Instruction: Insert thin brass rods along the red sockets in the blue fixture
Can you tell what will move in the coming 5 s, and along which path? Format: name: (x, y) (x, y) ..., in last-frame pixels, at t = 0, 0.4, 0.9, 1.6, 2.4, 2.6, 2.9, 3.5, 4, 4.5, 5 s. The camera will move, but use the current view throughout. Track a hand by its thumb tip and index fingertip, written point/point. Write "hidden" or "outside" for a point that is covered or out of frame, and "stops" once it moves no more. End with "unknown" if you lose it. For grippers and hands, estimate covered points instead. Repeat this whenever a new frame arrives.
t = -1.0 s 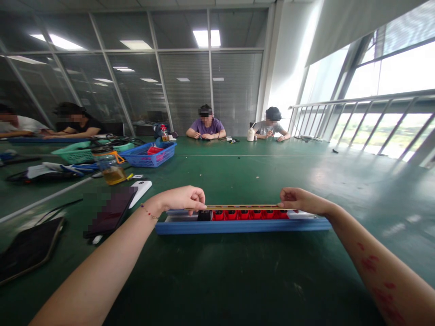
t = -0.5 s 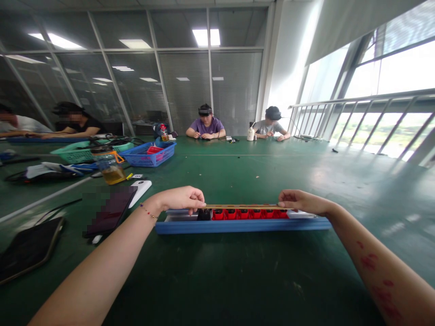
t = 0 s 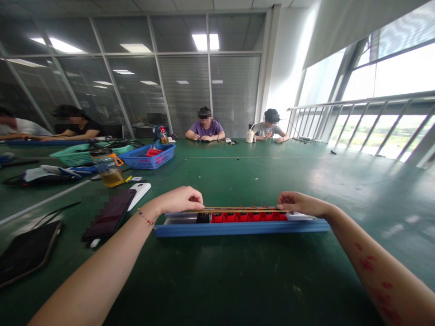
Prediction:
thin brass rod: (241, 207) (241, 202) (235, 187) (236, 201) stops
thin brass rod: (239, 210) (238, 211) (238, 211) (237, 205) (244, 202) (239, 202) (235, 202) stops
thin brass rod: (238, 211) (236, 211) (236, 211) (236, 211) (236, 211) (236, 211) (236, 211) (233, 209) (238, 194) (234, 201) (234, 203)
left hand: (204, 207)/(200, 211) (203, 196)/(202, 198) (199, 189)/(198, 190) (202, 203)/(203, 204) (208, 202)/(203, 204) (207, 207)/(203, 205) (203, 204)/(203, 204) (202, 202)/(203, 203) (203, 201)/(202, 203) (203, 205)/(203, 202) (196, 202)/(202, 203)
right hand: (280, 208)/(281, 209) (281, 206)/(280, 208) (286, 208)/(290, 217) (286, 199)/(289, 206) (283, 199)/(287, 202) (274, 203)/(278, 204) (267, 201)/(269, 201) (277, 208)/(282, 211) (277, 191)/(278, 199) (264, 201)/(266, 201) (270, 202)/(264, 203)

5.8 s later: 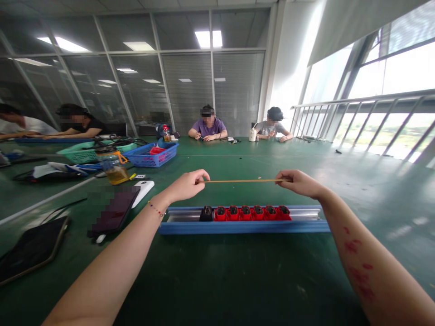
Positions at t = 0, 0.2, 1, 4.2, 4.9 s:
thin brass rod: (242, 181) (245, 186) (244, 208) (235, 197) (236, 197)
thin brass rod: (242, 181) (245, 187) (244, 210) stops
thin brass rod: (242, 182) (245, 187) (244, 210) (241, 211) (241, 211)
left hand: (204, 185)/(208, 184) (209, 188)/(210, 189) (209, 212)/(204, 211) (206, 197)/(204, 200) (200, 212)/(199, 210)
right hand: (279, 184)/(276, 186) (284, 190)/(279, 189) (283, 209)/(288, 208) unknown

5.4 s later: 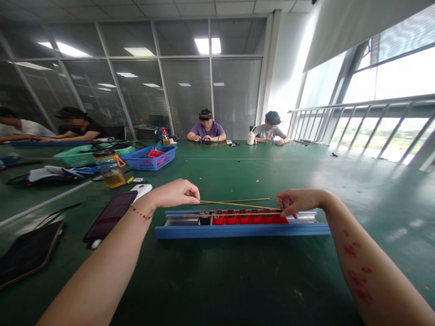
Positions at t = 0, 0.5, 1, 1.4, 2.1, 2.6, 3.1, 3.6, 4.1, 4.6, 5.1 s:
thin brass rod: (232, 200) (232, 200) (232, 200) (232, 200) (232, 200) (230, 203) (234, 192) (237, 199) (241, 208) stops
thin brass rod: (239, 206) (233, 194) (233, 203) (233, 202) (232, 203) (230, 204) (235, 193) (238, 201) (241, 209) stops
thin brass rod: (238, 215) (237, 214) (238, 209) (240, 194) (232, 204) (230, 204) (235, 194) (238, 202) (241, 210) stops
left hand: (199, 203)/(198, 204) (193, 195)/(192, 197) (198, 206)/(197, 206) (197, 204)/(197, 205) (201, 205)/(201, 200) (196, 204)/(201, 204) (204, 196)/(206, 196) (208, 198)/(204, 205) (206, 210)/(203, 210) stops
right hand: (284, 217)/(285, 211) (286, 215)/(271, 195) (285, 204)/(277, 206) (289, 192)/(281, 196) (265, 200)/(263, 202) (266, 205)/(259, 204) (269, 197)/(267, 197) (275, 204)/(272, 207) (280, 210)/(282, 208) stops

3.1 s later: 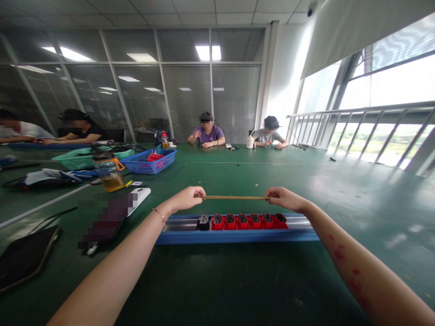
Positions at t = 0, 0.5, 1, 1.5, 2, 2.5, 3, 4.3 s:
thin brass rod: (235, 197) (238, 204) (241, 214) stops
thin brass rod: (235, 197) (238, 206) (241, 215) stops
thin brass rod: (235, 198) (238, 207) (242, 215) (241, 217) (241, 217) (240, 218) stops
left hand: (204, 201)/(205, 200) (208, 202)/(203, 209) (206, 215)/(203, 215) (206, 217)/(202, 215) (205, 217)/(201, 216) (205, 216)/(203, 215) (202, 213)/(201, 214) (198, 215)/(197, 219)
right hand: (269, 202)/(267, 202) (275, 209)/(272, 212) (280, 215)/(282, 213) (278, 215)/(283, 214) (279, 214)/(283, 214) (279, 212)/(282, 214) stops

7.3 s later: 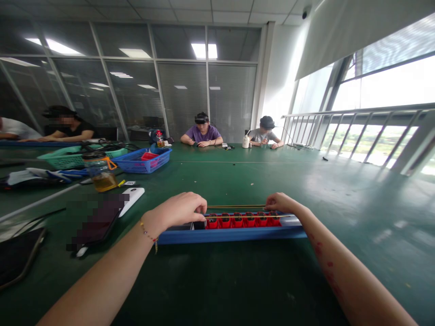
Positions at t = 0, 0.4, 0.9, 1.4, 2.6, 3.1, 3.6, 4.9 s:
thin brass rod: (231, 206) (231, 206) (231, 206) (231, 206) (235, 206) (238, 194) (240, 200) (238, 214)
thin brass rod: (232, 206) (233, 207) (231, 207) (231, 207) (234, 207) (237, 194) (239, 201) (236, 216)
thin brass rod: (238, 216) (242, 217) (233, 197) (234, 206) (233, 208) (236, 195) (238, 202) (235, 216)
left hand: (206, 218)/(204, 216) (205, 216)/(202, 220) (191, 198)/(188, 201) (202, 205)/(200, 207) (198, 207)/(204, 207) (206, 198)/(207, 197) (208, 201)/(204, 208) (201, 218)/(197, 217)
right hand: (265, 209)/(268, 209) (266, 207)/(268, 207) (267, 207)/(268, 206) (273, 206)/(267, 204) (270, 209)/(264, 208) (273, 197)/(269, 198) (274, 199)/(273, 203) (275, 213)/(276, 213)

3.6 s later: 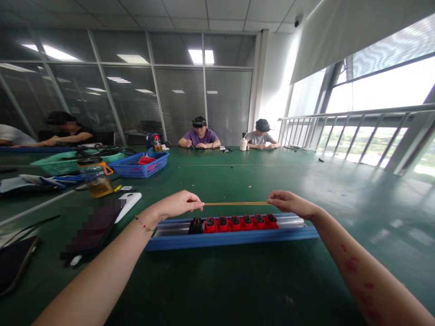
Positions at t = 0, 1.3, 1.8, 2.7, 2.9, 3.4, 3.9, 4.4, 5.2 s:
thin brass rod: (235, 204) (234, 217) (234, 218) (233, 217) (233, 217) (232, 218) (230, 217) (230, 206) (223, 201)
thin brass rod: (235, 204) (232, 219) (233, 220) (232, 220) (232, 220) stops
thin brass rod: (235, 205) (232, 220) (233, 220) (232, 220) stops
left hand: (205, 205)/(201, 212) (198, 222)/(194, 221) (198, 219)/(195, 220) (197, 218)/(195, 221) (196, 218)/(192, 221) (193, 219)/(191, 223) (192, 220)/(193, 221) (197, 197)/(195, 201) (195, 195)/(192, 200)
right hand: (270, 201)/(270, 205) (272, 216)/(273, 215) (272, 213)/(273, 215) (272, 213)/(272, 216) (273, 214)/(272, 216) (273, 213)/(272, 215) (272, 214)/(271, 215) (273, 215)/(270, 216) (274, 217)/(276, 218)

